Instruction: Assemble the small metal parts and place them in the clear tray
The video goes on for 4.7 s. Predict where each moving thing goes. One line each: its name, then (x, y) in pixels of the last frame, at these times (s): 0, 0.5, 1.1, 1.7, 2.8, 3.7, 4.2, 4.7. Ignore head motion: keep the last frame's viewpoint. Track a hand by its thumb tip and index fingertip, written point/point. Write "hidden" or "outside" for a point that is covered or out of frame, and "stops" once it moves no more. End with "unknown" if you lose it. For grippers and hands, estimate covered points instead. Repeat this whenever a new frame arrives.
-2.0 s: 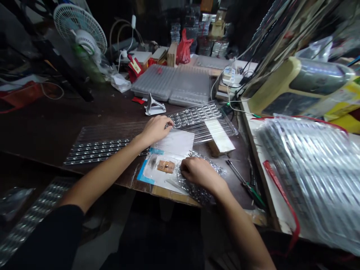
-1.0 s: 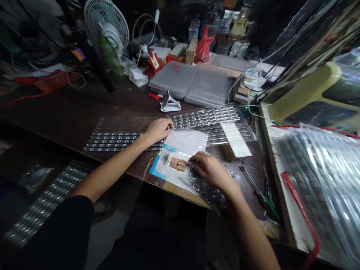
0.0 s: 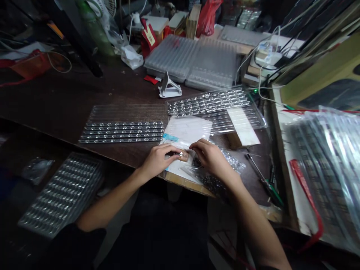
small shiny metal part: (181, 154) (181, 154) (181, 153) (178, 151) (181, 148) (162, 118) hidden hidden
left hand: (181, 155)/(181, 153) (179, 154)/(181, 151) (177, 152)/(180, 152) (176, 150)/(177, 149) (179, 149)/(178, 147) (159, 118)/(161, 117) (158, 115)/(161, 115) (180, 124)/(181, 123)
right hand: (194, 148)/(188, 150) (191, 153)/(184, 153) (188, 152)/(184, 152) (195, 158)/(194, 154) (191, 151)/(185, 152) (189, 150)/(184, 147) (198, 157)/(195, 158) (203, 159)/(201, 159)

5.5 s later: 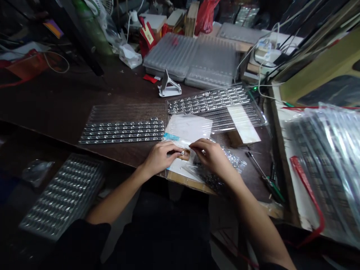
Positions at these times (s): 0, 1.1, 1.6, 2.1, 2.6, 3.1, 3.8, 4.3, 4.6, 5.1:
small shiny metal part: (183, 152) (187, 153) (188, 151) (159, 114) (160, 117) hidden hidden hidden hidden hidden
small shiny metal part: hidden hidden hidden hidden hidden hidden (188, 111) (187, 119) (174, 147) (182, 153)
left hand: (180, 153)/(183, 152) (187, 153)/(187, 152) (186, 153)/(187, 154) (156, 114)/(160, 113) (157, 117)/(159, 117) (180, 113)/(182, 112) (188, 114)/(187, 114) (183, 120)/(187, 120) (173, 150)/(175, 147) (181, 155)/(184, 151)
right hand: (193, 148)/(188, 149) (200, 156)/(199, 158) (199, 147)/(192, 147) (183, 156)/(180, 157) (196, 152)/(195, 150) (204, 157)/(199, 158) (201, 151)/(192, 150) (202, 150)/(193, 149) (197, 149)/(191, 150) (193, 149)/(188, 150)

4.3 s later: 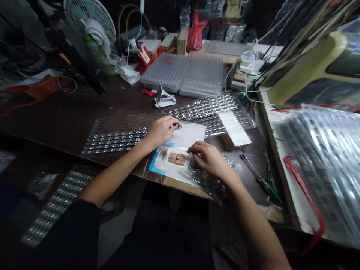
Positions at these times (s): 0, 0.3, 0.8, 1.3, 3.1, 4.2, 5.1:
small shiny metal part: (179, 126) (169, 153) (177, 158) (178, 157) (184, 159) (183, 158) (150, 126)
left hand: (176, 127)/(179, 127) (168, 155)/(170, 153) (176, 160)/(178, 156) (174, 156)/(177, 155) (184, 159)/(183, 160) (183, 158)/(181, 159) (148, 126)/(149, 127)
right hand: (195, 154)/(186, 154) (190, 153)/(185, 155) (187, 153)/(182, 155) (185, 156)/(181, 154) (198, 157)/(195, 160) (193, 154)/(188, 155) (179, 160)/(177, 161)

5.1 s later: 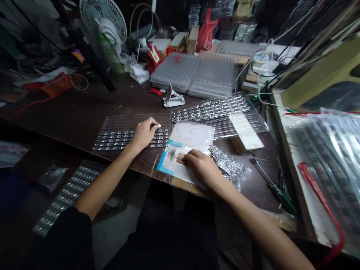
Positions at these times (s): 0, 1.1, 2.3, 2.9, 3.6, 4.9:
small shiny metal part: hidden hidden (178, 126) (184, 158) (186, 158) (179, 153)
left hand: (157, 125)/(158, 126) (199, 119)/(200, 116) (178, 129)/(179, 127) (184, 157)/(182, 156) (186, 160)/(185, 160) (180, 154)/(179, 151)
right hand: (187, 161)/(185, 162) (202, 161)/(198, 163) (203, 154)/(196, 154) (199, 155)/(194, 156) (195, 158)/(190, 159) (197, 162)/(196, 162)

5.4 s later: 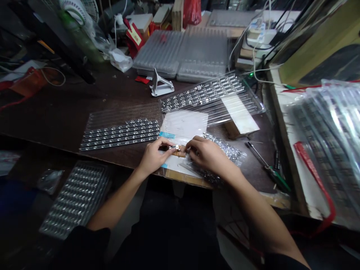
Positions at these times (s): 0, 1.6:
small shiny metal part: (177, 148) (149, 114)
left hand: (175, 148)/(172, 146) (147, 115)/(149, 113)
right hand: (192, 150)/(186, 150) (182, 152)/(176, 155)

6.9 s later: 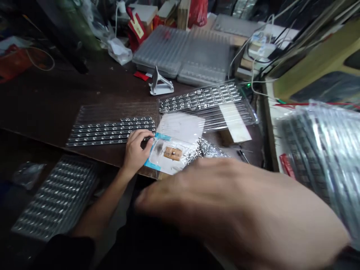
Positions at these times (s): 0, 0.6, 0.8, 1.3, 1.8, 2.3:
small shiny metal part: hidden hidden (193, 106) (171, 148) (173, 153) (163, 151)
left hand: (152, 139)/(154, 137) (192, 108)/(192, 107) (195, 109)/(193, 108) (170, 148)/(172, 147) (171, 152)/(176, 151) (161, 152)/(164, 148)

